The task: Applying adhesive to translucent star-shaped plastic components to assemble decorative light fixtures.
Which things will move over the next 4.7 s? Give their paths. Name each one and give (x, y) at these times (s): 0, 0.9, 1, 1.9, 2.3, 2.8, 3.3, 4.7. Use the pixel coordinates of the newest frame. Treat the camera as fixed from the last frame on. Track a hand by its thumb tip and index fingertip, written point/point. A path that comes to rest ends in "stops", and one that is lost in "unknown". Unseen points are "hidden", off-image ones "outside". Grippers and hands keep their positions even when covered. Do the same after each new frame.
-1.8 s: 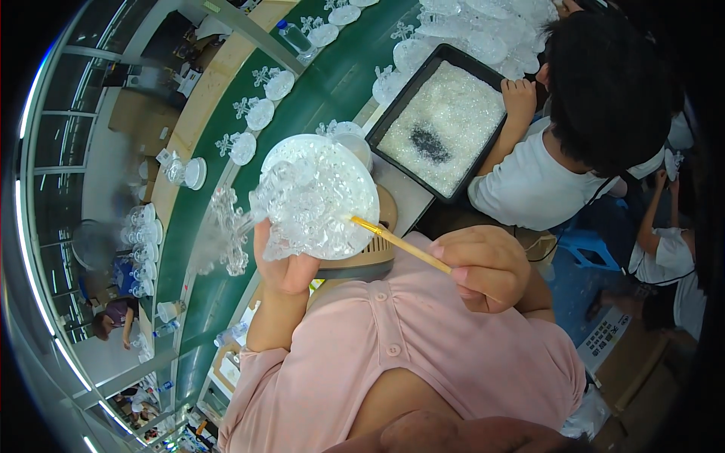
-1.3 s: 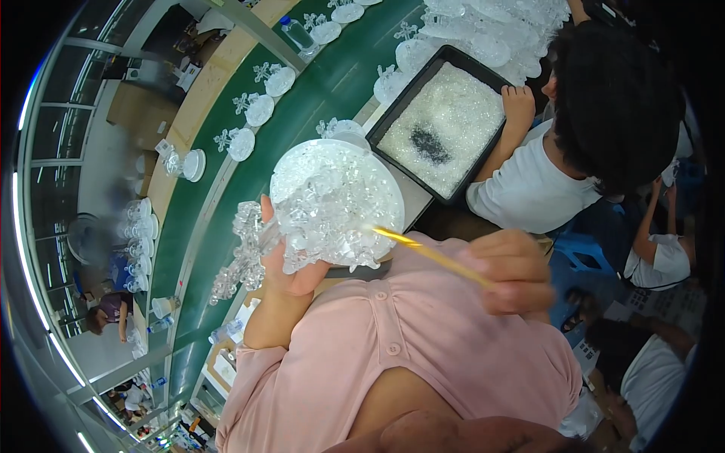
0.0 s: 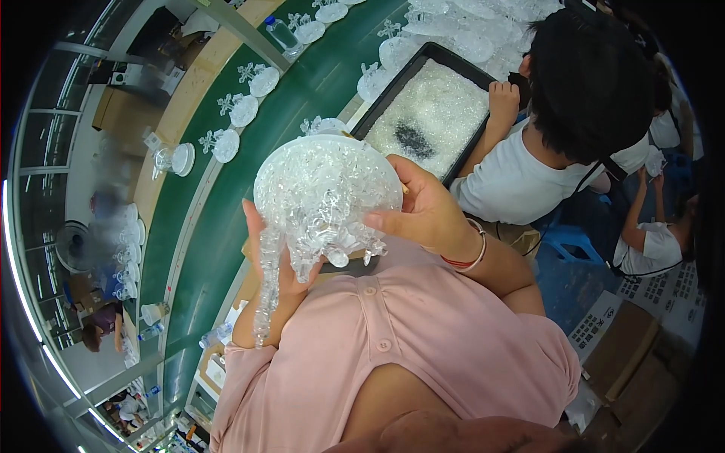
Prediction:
clear cross ornament on round white base: (325, 199) (297, 193) (296, 199) (299, 183) (301, 171) (301, 165) (303, 162) (313, 147)
small wooden-handled brush: hidden (413, 146) (392, 157) (369, 155) (369, 152) (366, 143) (369, 149) (376, 134)
left hand: (225, 229)/(274, 180) (237, 222)/(257, 183) (230, 228)/(253, 187) (257, 211)/(272, 174) (243, 191)/(273, 153) (239, 183)/(274, 146) (246, 181)/(275, 146) (258, 167)/(286, 137)
right hand: (372, 219)/(357, 170) (386, 193)/(386, 159) (369, 213)/(362, 171) (356, 207)/(341, 171) (351, 191)/(338, 160) (349, 178)/(335, 147) (348, 176)/(338, 140) (355, 163)/(347, 126)

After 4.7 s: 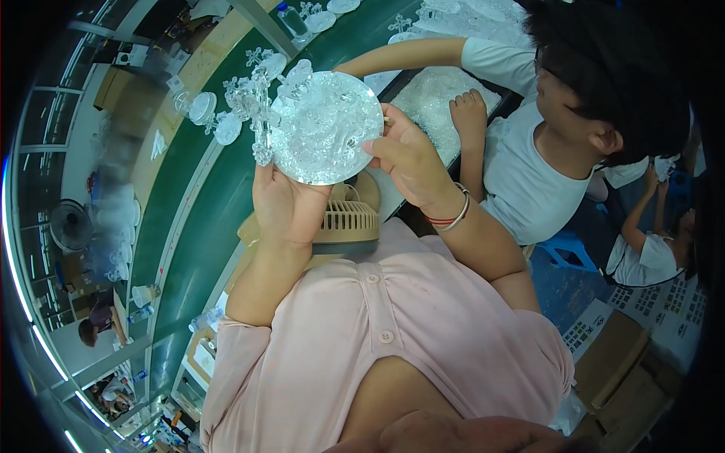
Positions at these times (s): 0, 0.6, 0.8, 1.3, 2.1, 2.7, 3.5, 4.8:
clear cross ornament on round white base: (322, 127) (319, 131) (319, 132) (319, 139) (307, 137) (299, 132) stops
small wooden-handled brush: (385, 119) (383, 120) (383, 120) (384, 122) (381, 111) (406, 151) (413, 153) (416, 155)
left hand: (265, 143)/(295, 116) (262, 147)/(295, 118) (263, 151)/(295, 120) (255, 155)/(293, 127) (252, 154)/(283, 122) (248, 145)/(276, 113) (254, 144)/(283, 115) (252, 150)/(281, 118)
right hand: (363, 145)/(356, 109) (363, 145)/(353, 113) (362, 143)/(354, 113) (363, 148)/(350, 117) (379, 114)/(366, 112) (466, 178)/(438, 157) (454, 157)/(435, 158) (448, 169)/(435, 166)

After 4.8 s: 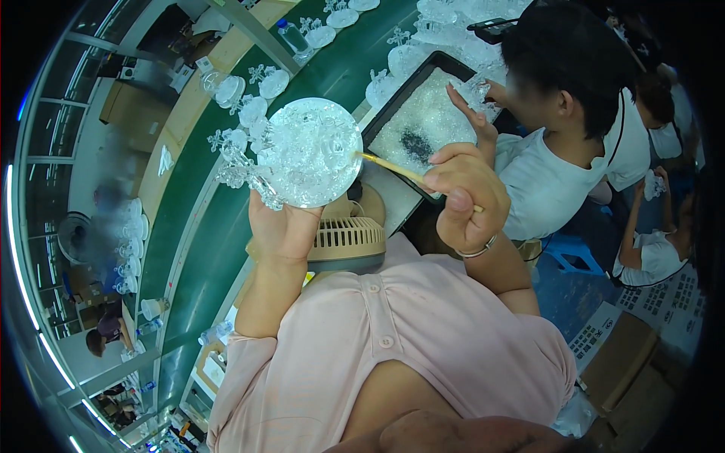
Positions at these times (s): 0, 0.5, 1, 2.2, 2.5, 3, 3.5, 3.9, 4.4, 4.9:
clear cross ornament on round white base: (306, 153) (313, 151) (312, 150) (311, 139) (309, 139) (309, 138) (313, 144) stops
small wooden-handled brush: (415, 177) (383, 196) (383, 195) (383, 171) (386, 169) (405, 115) (382, 142) stops
left hand: (258, 171)/(285, 139) (263, 167)/(288, 135) (262, 166)/(285, 133) (264, 157)/(287, 126) (263, 160)/(285, 128) (259, 162)/(283, 128) (256, 173)/(285, 137) (256, 177)/(283, 140) (259, 177)/(284, 141) (262, 178)/(287, 141)
right hand: (445, 190)/(434, 186) (421, 224)/(408, 202) (408, 225)/(403, 206) (398, 207)/(404, 188) (406, 202)/(410, 186) (436, 123)/(407, 106) (354, 161)/(347, 126) stops

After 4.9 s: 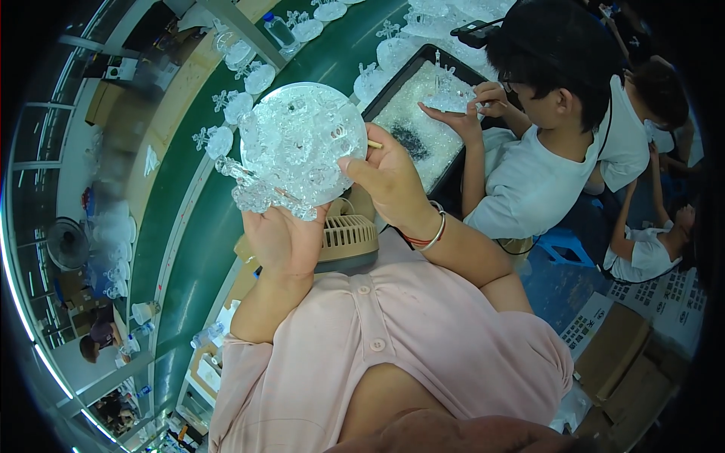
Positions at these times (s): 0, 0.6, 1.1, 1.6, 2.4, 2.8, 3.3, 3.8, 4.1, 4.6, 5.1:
clear cross ornament on round white base: (301, 145) (302, 147) (297, 144) (299, 153) (307, 150) (309, 149) (307, 151) (314, 150) (316, 151) stops
small wooden-handled brush: (373, 144) (372, 145) (374, 133) (392, 108) (375, 147) (378, 146) (372, 149) (381, 149) (385, 154) (389, 157) (394, 140)
right hand: (343, 164)/(337, 129) (344, 164)/(338, 130) (364, 146)/(348, 122) (380, 154)/(372, 133) (357, 165)/(350, 140) (354, 166)/(351, 139) (344, 171)/(345, 144) (358, 168)/(354, 143) (371, 165)/(359, 150) (373, 170)/(364, 157) (382, 164)/(371, 145)

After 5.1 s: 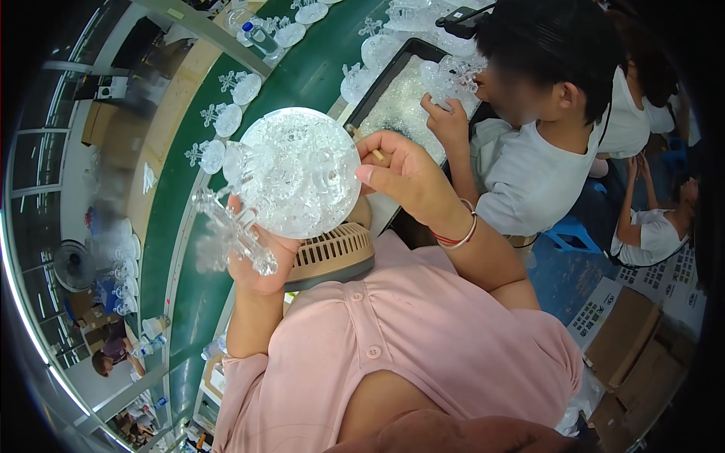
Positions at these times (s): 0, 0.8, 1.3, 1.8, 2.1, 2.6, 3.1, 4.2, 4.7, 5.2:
clear cross ornament on round white base: (294, 174) (306, 175) (299, 186) (315, 199) (321, 219) (325, 176) (319, 184) (328, 209) (335, 201) (322, 202)
small wooden-handled brush: (372, 151) (376, 152) (423, 93) (393, 150) (382, 189) (393, 196) (386, 210) (498, 168) (524, 230) (404, 243)
right hand: (360, 178)/(349, 158) (355, 176)/(347, 155) (405, 124)/(400, 119) (393, 198)/(379, 184) (382, 246)/(370, 219) (369, 204)/(354, 186) (361, 221)/(346, 187) (449, 216)/(451, 204) (511, 213)/(497, 181) (390, 197)/(374, 166)

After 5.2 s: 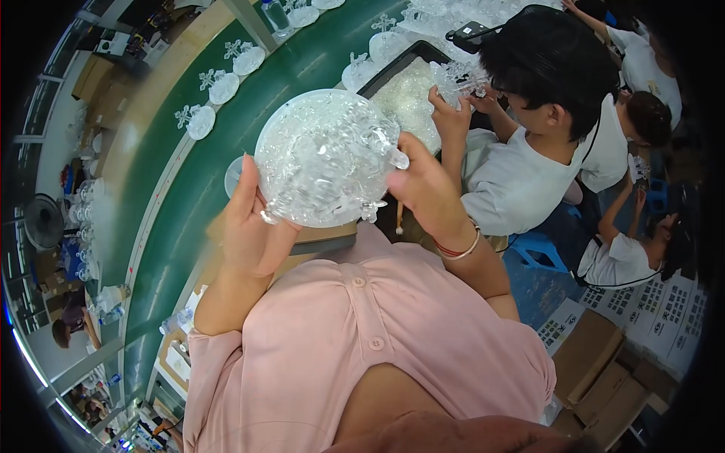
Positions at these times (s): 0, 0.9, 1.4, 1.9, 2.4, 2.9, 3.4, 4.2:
clear cross ornament on round white base: (326, 160) (325, 160) (325, 160) (324, 158) (333, 164) (318, 144) (317, 148) (328, 165)
small wooden-handled brush: (400, 213) hidden hidden (432, 193) (435, 162) (417, 153) (413, 197) (408, 213)
left hand: (241, 162)/(294, 137) (246, 158)/(297, 138) (246, 157)/(298, 137) (247, 157)/(297, 134) (258, 152)/(311, 132) (255, 151)/(306, 124) (237, 165)/(288, 132) (227, 180)/(294, 148)
right hand: (394, 165)/(379, 137) (357, 169)/(353, 135) (354, 173)/(349, 136) (408, 156)/(410, 148) (386, 170)/(383, 158) (368, 171)/(375, 165) (378, 176)/(379, 165) (386, 206)/(373, 186)

